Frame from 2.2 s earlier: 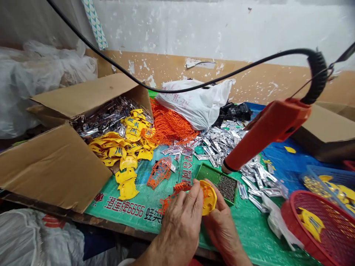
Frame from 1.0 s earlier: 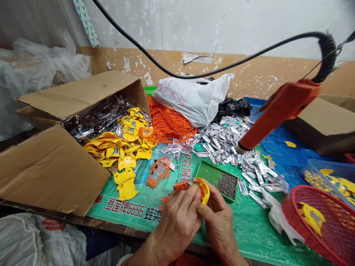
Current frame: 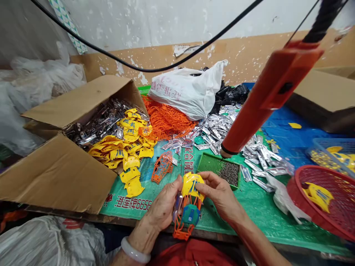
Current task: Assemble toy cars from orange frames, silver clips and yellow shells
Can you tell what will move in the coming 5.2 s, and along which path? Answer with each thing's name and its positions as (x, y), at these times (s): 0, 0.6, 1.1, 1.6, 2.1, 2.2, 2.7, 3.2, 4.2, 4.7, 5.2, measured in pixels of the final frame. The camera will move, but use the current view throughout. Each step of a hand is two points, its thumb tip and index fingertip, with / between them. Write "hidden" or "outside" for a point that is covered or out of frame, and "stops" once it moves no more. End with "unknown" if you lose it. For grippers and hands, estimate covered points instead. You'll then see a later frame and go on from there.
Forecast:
orange electric screwdriver: (267, 96) (267, 96) (267, 102) (235, 114) (230, 121) (230, 121) (229, 122) (229, 122) (229, 122) (229, 123) (241, 117)
left hand: (183, 176)/(188, 195) (198, 194)/(198, 195) (200, 191)/(197, 193) (198, 189)/(199, 189) (198, 188)/(199, 191) (198, 188)/(198, 191) (198, 188)/(197, 190) stops
right hand: (196, 184)/(195, 178) (194, 189)/(192, 186) (241, 110)/(255, 91) (212, 128)/(217, 128) (210, 132)/(213, 134) (209, 133)/(214, 134) (209, 134)/(213, 135) (208, 134)/(213, 136) (208, 135)/(212, 136) (208, 135)/(212, 136) (215, 131)/(219, 130)

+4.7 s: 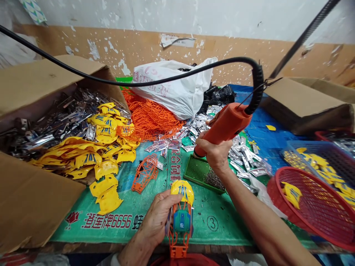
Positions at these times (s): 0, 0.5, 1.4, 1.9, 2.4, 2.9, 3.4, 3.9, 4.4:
orange electric screwdriver: (224, 129) (237, 123) (257, 153) (257, 155) (259, 158) (264, 162) (236, 125) (226, 129) (223, 129)
right hand: (197, 139)/(202, 140) (205, 134)/(209, 134) (204, 173)/(215, 139) (199, 176)/(210, 141) (198, 178)/(208, 148) (200, 183)/(209, 154) (204, 135)/(209, 134) (197, 138)/(203, 137) (198, 139)/(202, 139)

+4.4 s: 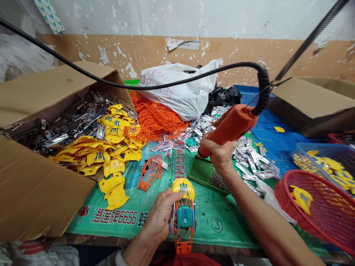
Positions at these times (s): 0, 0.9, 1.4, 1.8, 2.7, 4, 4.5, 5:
orange electric screwdriver: (228, 130) (260, 165) (254, 165) (255, 165) (263, 172) (253, 138) stops
right hand: (202, 139)/(206, 139) (218, 180)/(227, 144) (213, 185)/(221, 149) (211, 184)/(218, 150) (204, 189)/(213, 157) (219, 146)/(228, 141) stops

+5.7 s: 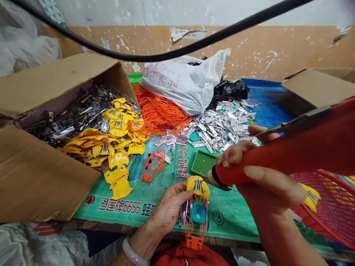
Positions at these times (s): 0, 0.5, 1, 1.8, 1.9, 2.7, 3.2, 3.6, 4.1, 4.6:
toy car with yellow shell: (197, 211) (195, 212) (196, 212) (192, 211) (191, 211) (186, 208) (181, 212) (181, 214) (174, 205) outside
orange electric screwdriver: (291, 151) (278, 158) (274, 158) (281, 171) (280, 172) (277, 129) (253, 119) stops
left hand: (199, 191)/(199, 188) (198, 194)/(199, 189) (198, 193)/(199, 189) (195, 192)/(194, 188) (194, 192)/(194, 189) (183, 183)/(186, 182) (179, 183)/(187, 185) (173, 186)/(181, 187) (164, 229)/(169, 198) outside
right hand: (242, 165)/(253, 129) (228, 183)/(233, 144) (221, 180)/(227, 142) (206, 186)/(215, 158) (204, 188)/(214, 159) (230, 142)/(239, 140) (202, 175)/(198, 162) (185, 176)/(182, 172) (192, 184)/(188, 180) unknown

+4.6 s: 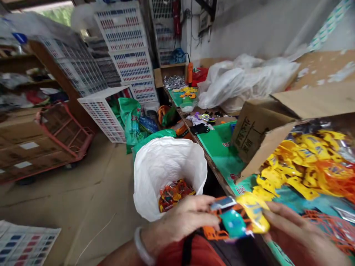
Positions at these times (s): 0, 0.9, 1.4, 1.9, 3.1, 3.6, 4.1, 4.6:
orange car frame: (330, 228) (330, 228) (330, 228) (328, 224) outside outside outside outside
left hand: (228, 228)/(237, 212) (256, 221)/(261, 215) (353, 246)/(354, 224) (349, 235)/(306, 191) outside outside outside outside

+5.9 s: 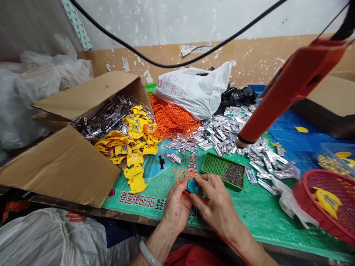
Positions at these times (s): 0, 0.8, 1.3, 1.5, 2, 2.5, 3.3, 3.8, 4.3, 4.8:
orange electric screwdriver: (287, 90) (287, 90) (287, 90) (296, 81) (266, 112) (265, 126) (264, 125) (263, 126) (263, 131) (261, 141)
orange car frame: (186, 183) (190, 188) (195, 198) (198, 196) (195, 194) (204, 198) stops
teal plastic cockpit piece: (194, 186) (195, 191) (196, 192) (200, 192) (198, 190) (205, 192) (205, 189) stops
left hand: (189, 181)/(190, 176) (199, 193)/(195, 179) (199, 195)/(196, 182) (204, 195)/(200, 184) (200, 194)/(200, 183) (208, 195)/(207, 184) (208, 192)/(206, 183) (208, 191)/(206, 183) (208, 189)/(206, 182) (211, 191)/(209, 182)
right hand: (194, 191)/(192, 181) (193, 195)/(196, 171) (268, 135)/(312, 104) (241, 121)/(249, 106) (228, 131)/(237, 122) (233, 135)/(242, 134) (232, 136)/(239, 138) (231, 137)/(238, 139) unknown

